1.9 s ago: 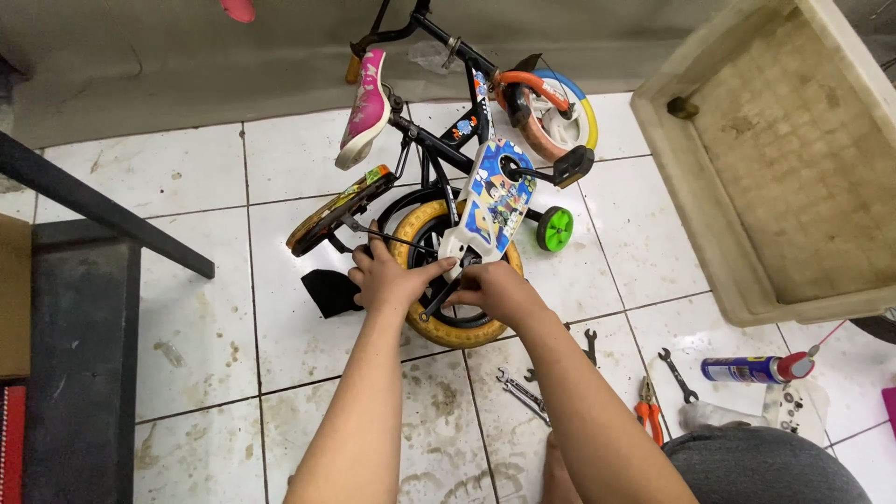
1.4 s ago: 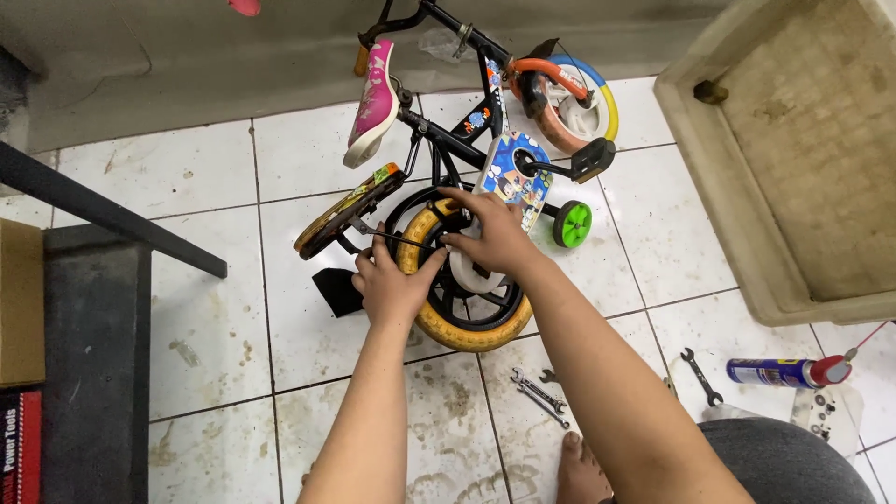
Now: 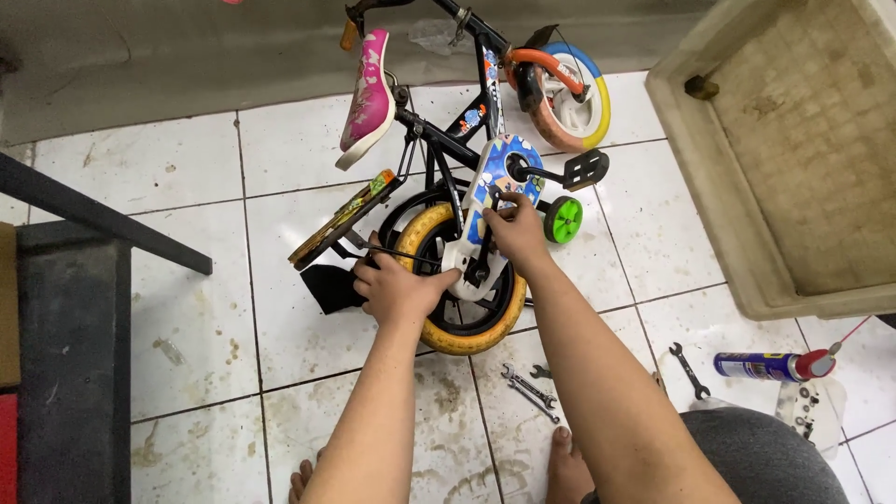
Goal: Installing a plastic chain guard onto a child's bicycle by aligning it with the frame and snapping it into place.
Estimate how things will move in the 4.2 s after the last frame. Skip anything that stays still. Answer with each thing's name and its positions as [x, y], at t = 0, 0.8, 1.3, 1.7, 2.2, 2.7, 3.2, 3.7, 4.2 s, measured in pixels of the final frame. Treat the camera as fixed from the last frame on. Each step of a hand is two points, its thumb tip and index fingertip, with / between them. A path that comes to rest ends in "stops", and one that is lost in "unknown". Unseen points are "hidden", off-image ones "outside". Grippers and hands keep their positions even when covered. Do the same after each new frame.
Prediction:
black combination wrench: [487, 238] [496, 290] [456, 292] [437, 268] [478, 234] [510, 251] [501, 293] [455, 282] hidden
left hand: [461, 264]/[379, 255] [453, 259]/[369, 244] [457, 260]/[373, 241] [428, 268]/[368, 237] [459, 259]/[373, 242] [464, 261]/[376, 244] [456, 256]/[372, 238] [454, 253]/[365, 231] [453, 253]/[371, 230]
right hand: [487, 212]/[503, 200] [499, 321]/[515, 303] [445, 332]/[429, 309] [434, 275]/[435, 259] [462, 189]/[474, 183] [526, 222]/[531, 220] [510, 322]/[520, 302] [421, 322]/[423, 298] [417, 221]/[422, 211]

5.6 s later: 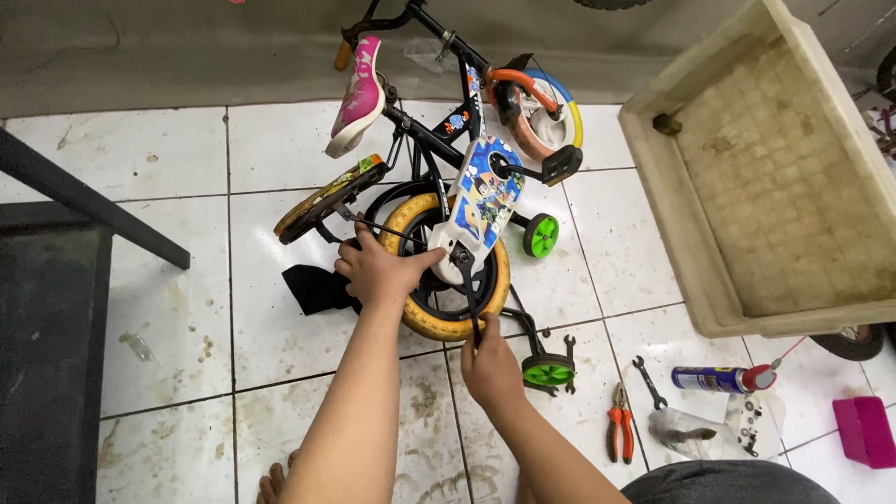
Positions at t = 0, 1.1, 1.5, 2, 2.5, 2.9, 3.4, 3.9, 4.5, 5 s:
black combination wrench: [470, 297] [469, 227] [541, 285] [564, 328] [556, 341] [582, 364] hidden hidden hidden [548, 334]
green training wheel with black bracket: [546, 367] [546, 367] [546, 367] [546, 367] [554, 377] [545, 371] [529, 367] [532, 376] [541, 379] [521, 371]
left hand: [442, 246]/[359, 227] [442, 245]/[360, 226] [446, 244]/[360, 226] [447, 243]/[360, 223] [444, 242]/[364, 226] [445, 250]/[361, 231] [443, 256]/[362, 239] [460, 264]/[377, 247] [452, 278]/[372, 250] [450, 274]/[370, 248]
right hand: [473, 341]/[484, 319] [461, 179]/[479, 180] [575, 271]/[567, 289] [603, 278]/[590, 292] [528, 360]/[551, 331] [515, 355]/[532, 349] [510, 346]/[518, 348] [523, 369]/[521, 374] [517, 344]/[527, 343] [476, 330]/[490, 338]

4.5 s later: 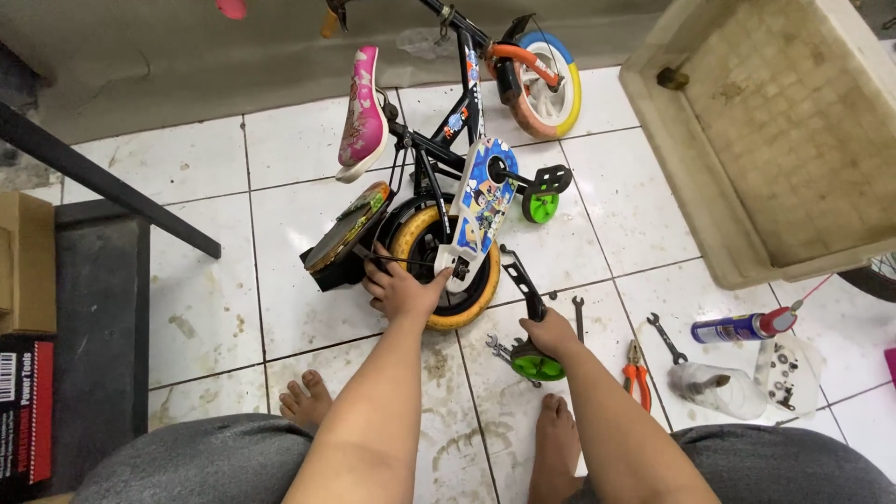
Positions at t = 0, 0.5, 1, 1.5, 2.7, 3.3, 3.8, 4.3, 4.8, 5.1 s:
black combination wrench: hidden [549, 312] [551, 293] [554, 274] hidden [544, 277] [546, 267] [524, 272] [536, 273] [545, 276]
green training wheel with black bracket: [538, 356] [513, 352] [530, 328] [532, 311] [534, 316] [517, 313] [519, 306] [538, 288] [536, 290] [518, 309]
right hand: [522, 322]/[535, 320] [478, 312]/[496, 318] [483, 301]/[504, 306] [487, 290]/[506, 292] [485, 292]/[497, 294] [470, 287]/[487, 287] [475, 283]/[487, 278] [463, 291]/[473, 269] [485, 291]/[480, 265] [484, 291]/[483, 276]

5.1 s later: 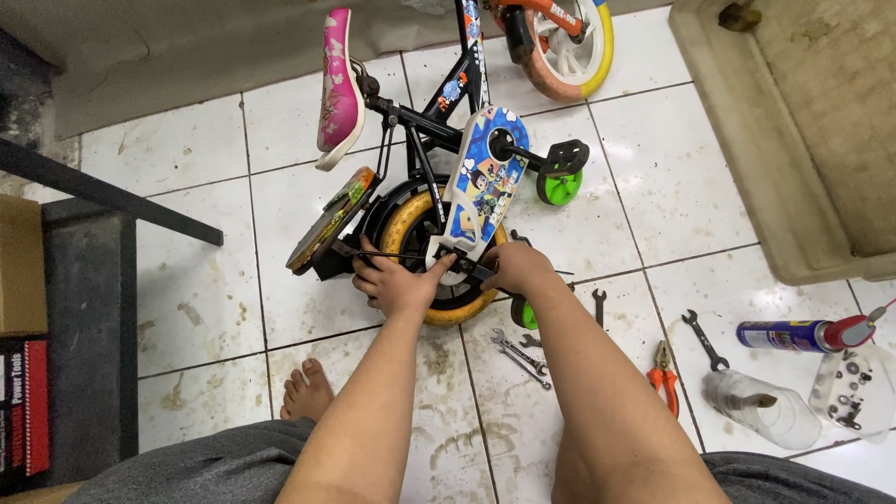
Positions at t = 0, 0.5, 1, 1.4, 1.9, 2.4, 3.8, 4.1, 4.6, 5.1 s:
black combination wrench: [557, 272] [586, 260] [562, 259] [538, 262] [550, 268] [567, 281] [544, 252] [552, 211] [617, 303] [577, 344]
green training wheel with black bracket: [524, 308] [533, 298] [529, 305] [548, 288] [555, 288] [568, 302] [563, 285] [554, 294] stops
left hand: [450, 250]/[360, 239] [449, 252]/[360, 239] [453, 250]/[361, 238] [455, 252]/[364, 239] [455, 264]/[364, 238] [453, 266]/[364, 242] [455, 251]/[359, 240] [455, 250]/[360, 238] [454, 251]/[359, 253] [446, 258]/[350, 254]
right hand: [486, 287]/[488, 268] [506, 258]/[517, 250] [494, 273]/[503, 265] [474, 282]/[489, 256] [482, 282]/[491, 271] [506, 291]/[514, 290] [486, 273]/[493, 254] [549, 201]/[532, 202] [605, 266]/[612, 267] [553, 333]/[555, 323]

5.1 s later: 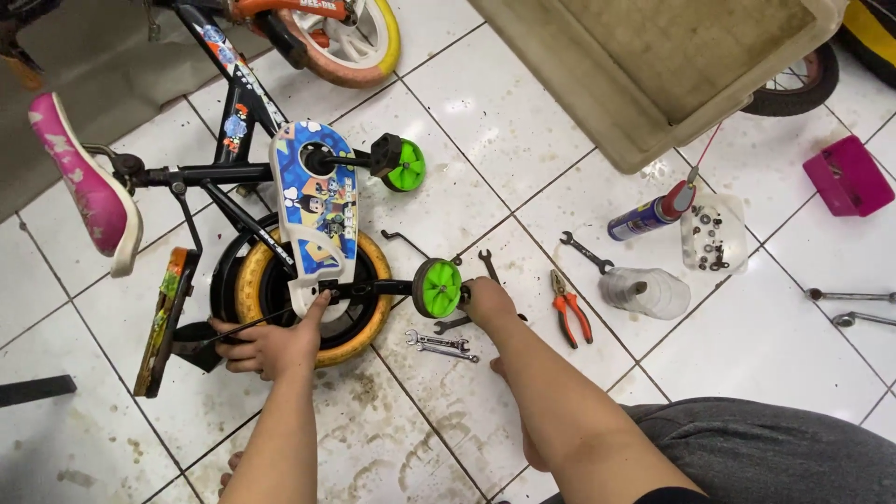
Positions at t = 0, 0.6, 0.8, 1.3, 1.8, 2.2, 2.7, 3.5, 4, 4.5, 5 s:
black combination wrench: [490, 304] [449, 239] [393, 276] [367, 287] [360, 288] [358, 288] [354, 288] [352, 288] [355, 283] [357, 283] [365, 280]
left hand: [321, 287]/[219, 328] [324, 276]/[225, 319] [328, 277]/[227, 315] [328, 278]/[225, 310] [330, 277]/[230, 311] [330, 275]/[230, 311] [330, 276]/[230, 310] [329, 276]/[228, 310] [331, 278]/[232, 310] stops
right hand: [464, 305]/[464, 294] [429, 228]/[427, 217] [362, 270]/[358, 256] [346, 282]/[346, 272] [365, 297]/[349, 271] [360, 294]/[355, 273] [363, 296]/[344, 271] [363, 293]/[343, 276] [356, 285]/[349, 274] [355, 288]/[350, 274] [344, 279]/[356, 268]

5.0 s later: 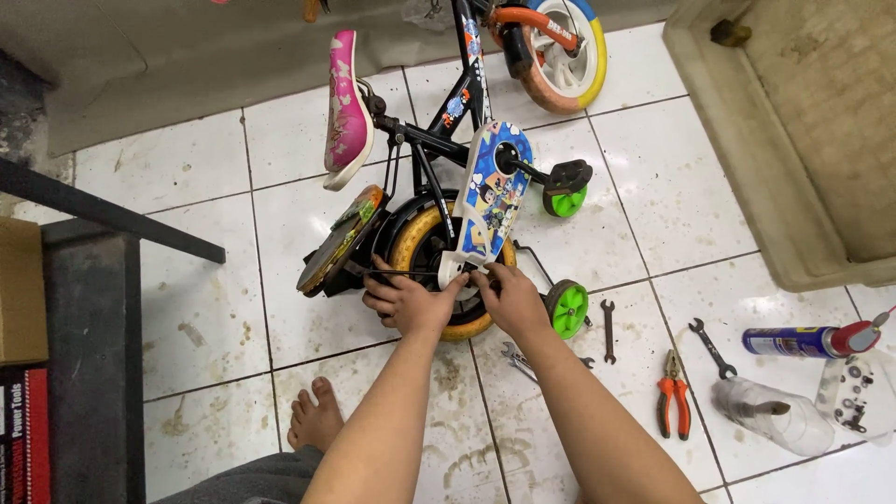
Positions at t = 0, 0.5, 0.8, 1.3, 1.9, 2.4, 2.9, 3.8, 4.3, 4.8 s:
black combination wrench: [491, 283] [507, 281] [495, 291] [501, 287] [483, 282] [479, 278] [470, 283] [470, 282] [467, 278] [482, 308]
right hand: [477, 274]/[485, 268] [494, 264]/[491, 296] [484, 287]/[475, 270] [489, 269]/[499, 304] [472, 276]/[482, 265] [478, 273]/[478, 288] [472, 288]/[478, 291] [470, 281]/[478, 281] [468, 278]/[479, 282] [476, 270]/[471, 289]

